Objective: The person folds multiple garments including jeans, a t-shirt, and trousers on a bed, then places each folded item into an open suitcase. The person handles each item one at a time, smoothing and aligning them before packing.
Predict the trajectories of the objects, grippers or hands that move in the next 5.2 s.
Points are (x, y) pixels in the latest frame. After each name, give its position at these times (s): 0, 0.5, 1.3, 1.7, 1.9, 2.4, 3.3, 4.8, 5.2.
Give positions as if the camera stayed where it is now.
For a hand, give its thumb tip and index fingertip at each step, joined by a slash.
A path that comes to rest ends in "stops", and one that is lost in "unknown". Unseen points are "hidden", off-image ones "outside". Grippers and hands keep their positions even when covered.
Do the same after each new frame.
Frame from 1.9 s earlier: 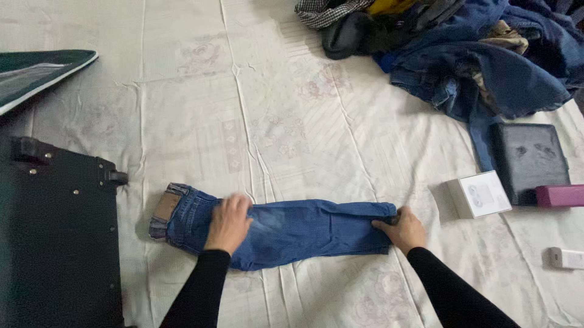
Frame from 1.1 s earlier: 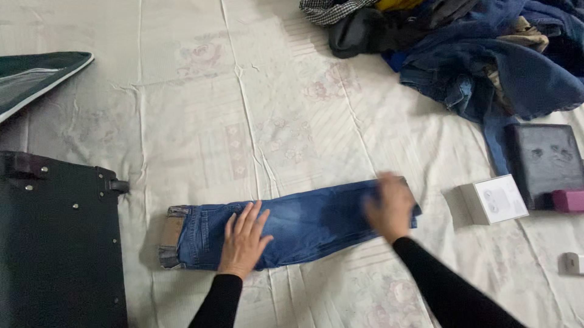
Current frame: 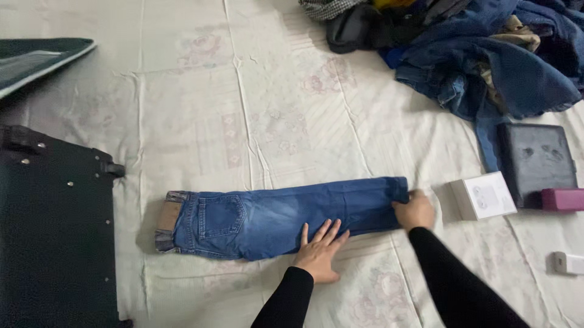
blue jeans with brown waist patch: (283, 220) (291, 218) (307, 216) (310, 213) (317, 212) (316, 213) (292, 222) (261, 217) (249, 222)
left hand: (334, 278)/(345, 232) (188, 232)/(147, 258) (237, 246)/(221, 213) (301, 244)/(272, 199) (299, 241)/(273, 196) (303, 229)/(283, 197) (349, 226)/(331, 197) (285, 219)/(288, 210) (213, 231)/(234, 235)
right hand: (394, 204)/(412, 194) (256, 242)/(247, 212) (254, 244)/(249, 212) (265, 247)/(277, 209) (277, 262)/(275, 249) (379, 223)/(384, 195) (347, 214)/(361, 181) (268, 223)/(280, 184) (220, 238)/(226, 198)

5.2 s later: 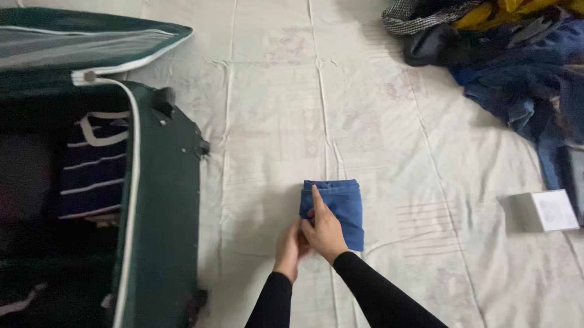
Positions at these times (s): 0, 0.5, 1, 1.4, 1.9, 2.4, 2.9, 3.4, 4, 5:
blue jeans with brown waist patch: (334, 211) (333, 208) (331, 197) (312, 193) (123, 205) outside (1, 233) (35, 236) outside hidden
left hand: (297, 216)/(311, 223) (321, 199)/(304, 203) (302, 193)/(304, 192) (265, 205)/(275, 190) (52, 219)/(81, 199) outside outside (39, 261)/(12, 269) outside (340, 202)/(334, 195)
right hand: (307, 223)/(317, 186) (318, 230)/(329, 186) (352, 206)/(398, 198) (332, 200)/(334, 183) (131, 216)/(165, 173) outside outside/(18, 218) (51, 237)/(63, 222) outside/(13, 212) (346, 212)/(354, 190)

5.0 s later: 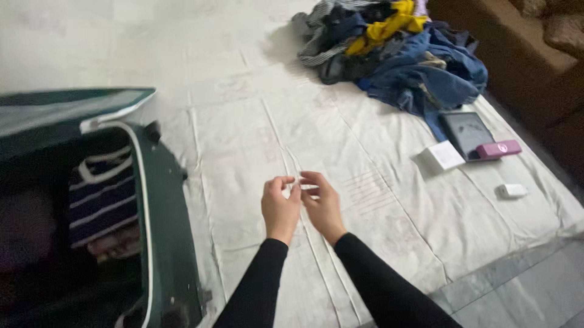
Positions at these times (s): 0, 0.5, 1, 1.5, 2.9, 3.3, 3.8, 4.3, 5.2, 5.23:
small light blue jeans: (420, 87) (420, 87) (420, 87) (427, 100) (278, 192) (284, 199) (282, 192) (282, 189) (304, 209) (304, 209)
left hand: (296, 186)/(291, 183) (368, 174)/(364, 175) (394, 161)/(388, 161) (373, 159)/(368, 164) (235, 251)/(201, 231) (222, 186)/(219, 173) (248, 186)/(236, 185) (249, 191)/(232, 178) (237, 245)/(225, 251) (238, 248)/(226, 253)
right hand: (302, 192)/(304, 175) (390, 165)/(389, 157) (411, 129)/(409, 131) (400, 124)/(394, 123) (351, 192)/(344, 190) (337, 181)/(328, 179) (343, 147)/(339, 148) (350, 143)/(336, 140) (368, 194)/(378, 186) (369, 193)/(377, 186)

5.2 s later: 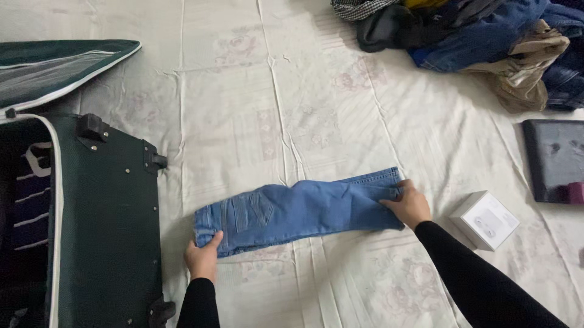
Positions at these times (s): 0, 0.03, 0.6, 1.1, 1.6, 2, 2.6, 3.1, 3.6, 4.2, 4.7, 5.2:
small light blue jeans: (297, 211) (297, 211) (300, 211) (306, 208) (308, 206) (298, 206) (268, 212) (262, 210) (232, 214) (233, 218) (225, 220) (137, 254)
left hand: (222, 234)/(210, 235) (222, 236)/(211, 237) (228, 232)/(216, 233) (311, 213)/(304, 184) (310, 227)/(294, 192) (330, 226)/(326, 190) (337, 261)/(330, 239) (331, 238)/(286, 192) (243, 230)/(235, 221) (224, 222)/(198, 222) (217, 203)/(224, 214) (87, 218)/(120, 225)
right hand: (384, 199)/(400, 190) (385, 197)/(398, 189) (396, 180)/(408, 175) (319, 209)/(319, 182) (359, 200)/(364, 170) (382, 186)/(402, 164) (287, 218)/(290, 183) (312, 202)/(328, 183) (205, 235)/(213, 197) (237, 231)/(230, 203) (249, 213)/(271, 177) (215, 195)/(215, 190)

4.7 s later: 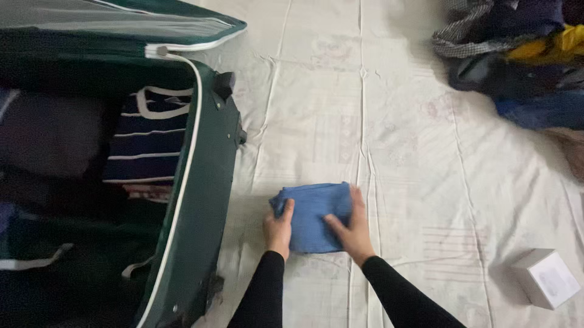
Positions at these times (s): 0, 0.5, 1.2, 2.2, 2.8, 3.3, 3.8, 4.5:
small light blue jeans: (313, 217) (293, 227) outside outside outside outside outside hidden
left hand: (293, 199)/(290, 211) (245, 179)/(245, 195) outside (14, 204)/outside (22, 204)/outside (76, 152)/(58, 131) (276, 187)/(267, 169) (439, 229)/(430, 214)
right hand: (328, 216)/(353, 188) (331, 191)/(317, 186) outside outside/(5, 160) (22, 178)/(1, 154) (84, 166)/(63, 141) (275, 189)/(274, 169) (500, 214)/(501, 203)

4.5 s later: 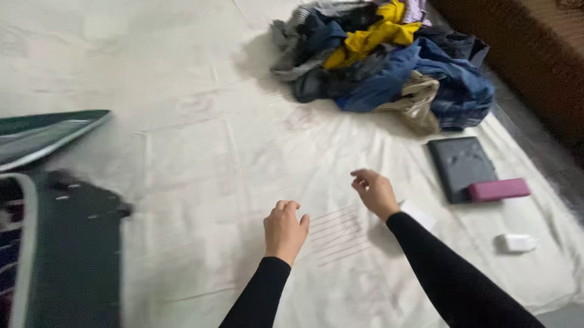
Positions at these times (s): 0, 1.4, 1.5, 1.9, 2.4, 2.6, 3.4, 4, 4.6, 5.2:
blue jeans with elastic waist: (420, 75) (347, 154) (345, 167) (293, 203) (282, 201) (289, 201) (271, 222) (236, 245) (268, 183) (274, 195)
white earbuds box: (418, 217) (418, 217) (418, 217) (418, 217) (418, 217) (404, 227) (438, 204) stops
left hand: (307, 217)/(297, 208) (351, 177)/(341, 173) (336, 178)/(331, 176) (193, 214)/(200, 204) (286, 229)/(268, 230) (274, 214)/(274, 213) (263, 265)/(270, 262) (207, 265)/(207, 251) (203, 220)/(200, 198) (227, 193)/(219, 183)
right hand: (355, 183)/(353, 174) (297, 179)/(307, 180) (284, 201)/(292, 204) (331, 192)/(329, 183) (350, 253)/(346, 236) (388, 252)/(376, 241) (279, 187)/(277, 183) (251, 204)/(251, 215) (323, 134)/(333, 123) (315, 173)/(314, 161)

